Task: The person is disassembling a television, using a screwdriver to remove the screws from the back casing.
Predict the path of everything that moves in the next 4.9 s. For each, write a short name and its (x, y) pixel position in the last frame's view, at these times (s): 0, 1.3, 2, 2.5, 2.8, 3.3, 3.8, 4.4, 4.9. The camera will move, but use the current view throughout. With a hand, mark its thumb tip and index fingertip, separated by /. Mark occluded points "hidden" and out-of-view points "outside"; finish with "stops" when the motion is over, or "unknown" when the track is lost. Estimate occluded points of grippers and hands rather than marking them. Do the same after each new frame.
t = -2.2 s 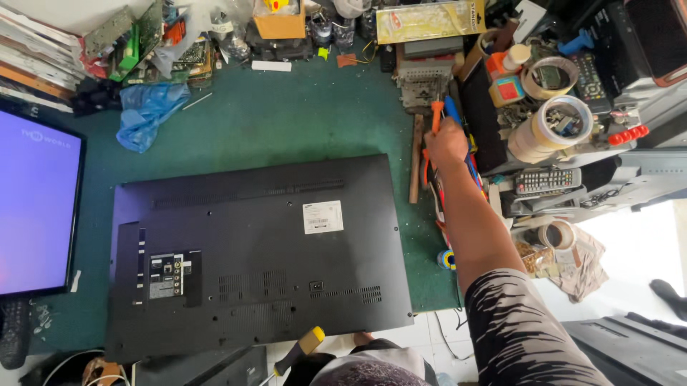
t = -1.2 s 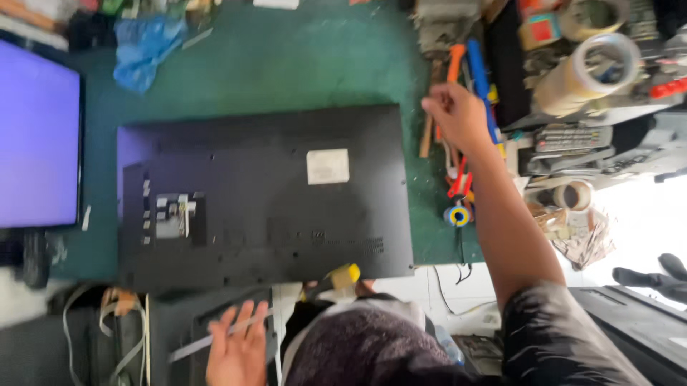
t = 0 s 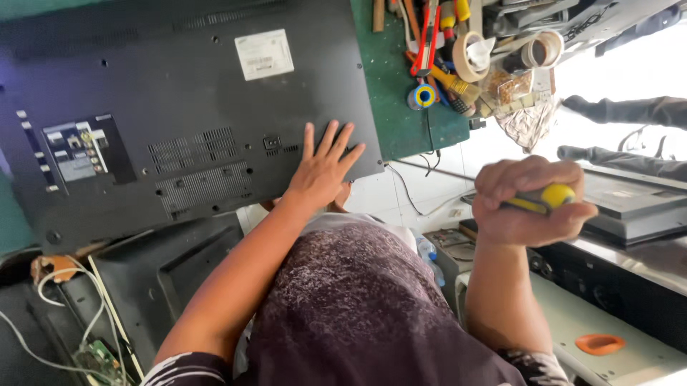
long screwdriver with yellow and black handle: (510, 197) (459, 200) (441, 177) (446, 175) (448, 171) (441, 162) (458, 179) (431, 162) (448, 178)
left hand: (341, 186)/(365, 153) (357, 186)/(385, 165) (400, 181)/(402, 173) (392, 177)/(385, 182) (391, 175)/(386, 179) (384, 175)/(383, 184) (399, 173)/(398, 171) (406, 171)/(401, 166) (389, 171)/(382, 174)
right hand: (591, 217)/(528, 194) (508, 235)/(466, 198) (484, 206)/(438, 174) (477, 165)/(429, 172) (483, 165)/(425, 170) (469, 171)/(421, 160) (480, 192)/(447, 164) (397, 184)/(405, 165) (408, 190)/(419, 176)

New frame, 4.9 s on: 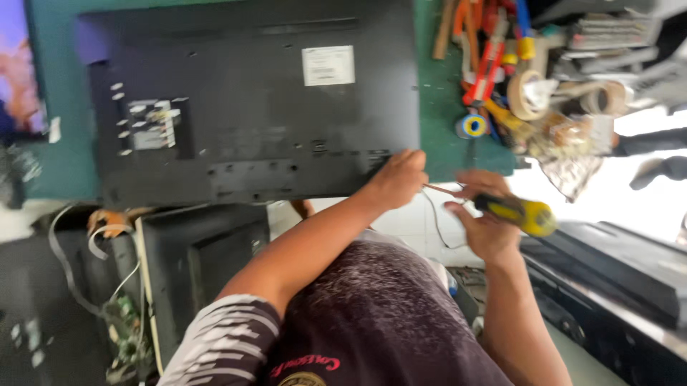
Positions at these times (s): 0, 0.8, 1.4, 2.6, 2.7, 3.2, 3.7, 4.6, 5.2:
long screwdriver with yellow and black handle: (488, 204) (597, 189) (488, 46) (483, 13) (501, 8) (501, 4) (508, 5) (494, 0) (497, 24)
left hand: (428, 190)/(421, 191) (424, 160)/(418, 165) (409, 119)/(428, 84) (443, 76)/(435, 80) (440, 82)/(434, 81) (469, 62)/(474, 45) (466, 59)/(473, 55) (460, 66)/(457, 67) (443, 106)/(438, 85)
right hand: (446, 208)/(459, 197) (537, 178)/(557, 179) (460, 65)/(470, 75) (444, 61)/(479, 38) (461, 48)/outside outside outside outside (468, 52)/(470, 53)

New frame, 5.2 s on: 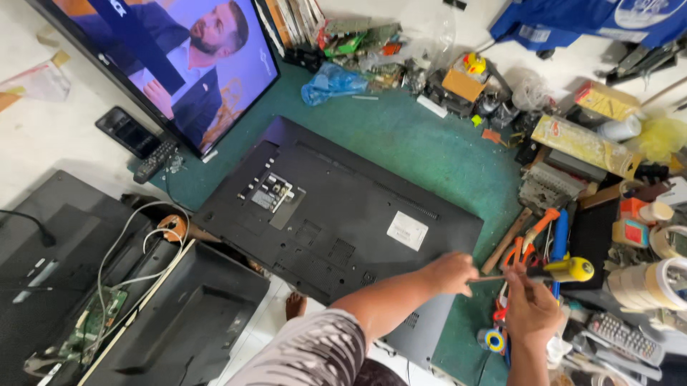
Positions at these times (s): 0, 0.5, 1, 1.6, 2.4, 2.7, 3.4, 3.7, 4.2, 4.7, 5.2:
long screwdriver with yellow and black handle: (540, 273) (532, 263) (533, 264) (606, 279) (544, 195) (543, 195) (539, 197) (541, 195) (537, 197) (553, 180) (548, 174)
left hand: (478, 304)/(480, 287) (461, 288)/(466, 284) (463, 290)/(464, 287) (466, 247)/(468, 247) (473, 234)/(492, 214) (471, 234)/(490, 216) (471, 233)/(493, 215) (471, 234)/(492, 216) (470, 232)/(492, 215) (504, 211)/(504, 213) (525, 202)/(526, 196)
right hand: (514, 279)/(515, 281) (506, 274)/(510, 268) (508, 278)/(512, 275) (564, 268)/(572, 268) (525, 202)/(526, 197) (524, 201)/(525, 198) (517, 199)/(525, 204) (520, 200)/(525, 210) (515, 200)/(524, 207) (535, 185)/(570, 176) (570, 171)/(574, 160)

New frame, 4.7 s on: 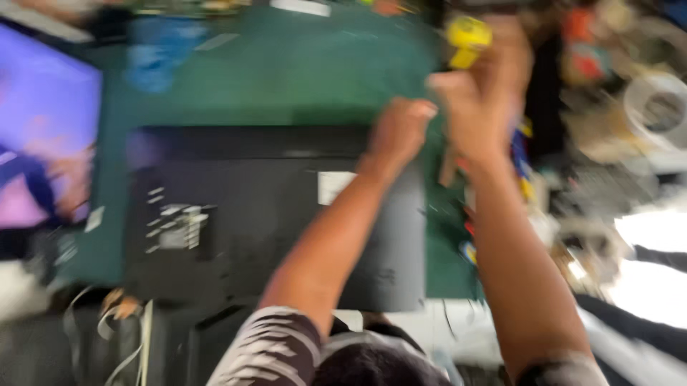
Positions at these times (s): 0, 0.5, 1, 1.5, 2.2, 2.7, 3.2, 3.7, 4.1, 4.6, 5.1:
long screwdriver with yellow and black handle: (462, 56) (452, 52) (450, 42) (442, 52) (443, 61) (455, 63) (449, 70) (455, 67) (506, 95) (550, 270) (421, 236)
left hand: (431, 112)/(433, 112) (444, 96)/(446, 83) (449, 83)/(454, 69) (442, 90)/(452, 74) (433, 99)/(444, 92) (440, 100)/(437, 107) (439, 125)/(429, 110) (429, 129)/(427, 120) (422, 124)/(416, 123) (331, 139)/(334, 129) (219, 176)/(228, 172)
right hand: (441, 76)/(482, 38) (477, 36)/(478, 12) (492, 5)/(468, 11) (491, 3)/(475, 8) (473, 22)/(447, 31) (493, 27)/(439, 53) (430, 93)/(435, 92) (437, 96)/(439, 81) (470, 108)/(472, 102) (510, 247)/(513, 244) (381, 221)/(385, 221)

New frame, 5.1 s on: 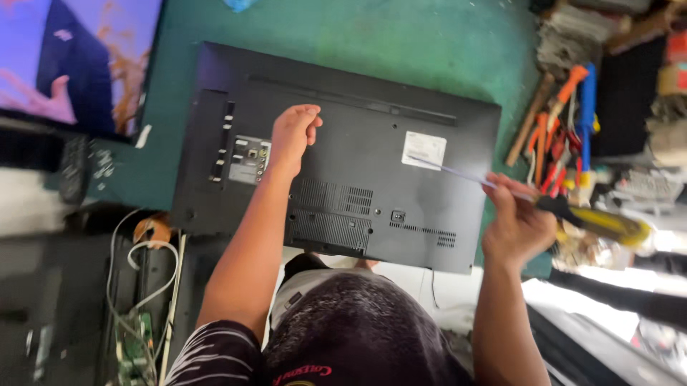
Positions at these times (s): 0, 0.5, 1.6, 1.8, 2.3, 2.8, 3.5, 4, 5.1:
long screwdriver with yellow and black handle: (547, 205) (496, 81) (461, 45) (453, 37) (459, 30) (459, 16) (478, 10) (502, 9) (501, 16)
left hand: (314, 118)/(320, 116) (400, 114)/(412, 81) (400, 119)/(417, 84) (410, 108)/(420, 78) (434, 61)/(437, 64) (435, 58)/(436, 57) (442, 55)/(437, 61) (437, 61)/(441, 56) (448, 60)/(443, 56)
right hand: (502, 188)/(507, 188) (458, 83)/(465, 83) (440, 59)/(447, 60) (438, 56)/(440, 55) (463, 32)/(476, 45) (464, 9)/(469, 23) outside outside (527, 8)/(496, 2)

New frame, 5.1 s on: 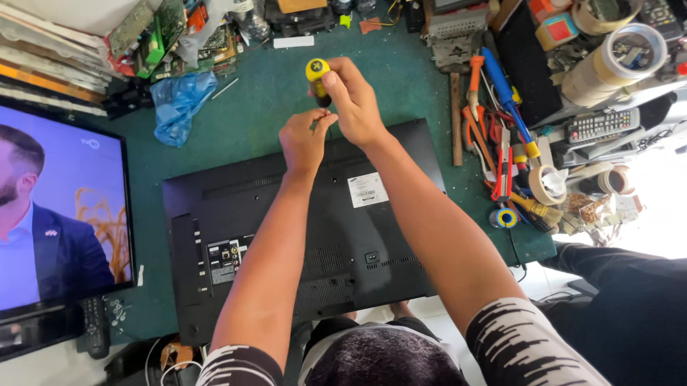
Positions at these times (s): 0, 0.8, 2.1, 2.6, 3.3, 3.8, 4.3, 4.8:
long screwdriver with yellow and black handle: (321, 90) (330, 100) (333, 104) (445, 122) (324, 134) (227, 135) (220, 132) (211, 131)
left hand: (335, 119)/(331, 117) (334, 115)/(326, 127) (341, 151)/(339, 146) (315, 155)/(314, 158) (236, 204)/(239, 197) (242, 180)/(244, 159) (242, 179)/(247, 161) (244, 172)/(242, 156)
right hand: (329, 80)/(317, 80) (317, 119)/(329, 116) (322, 121)/(327, 117) (407, 131)/(411, 128) (299, 154)/(298, 149) (223, 152)/(220, 146) (217, 150)/(218, 146) (206, 151)/(213, 149)

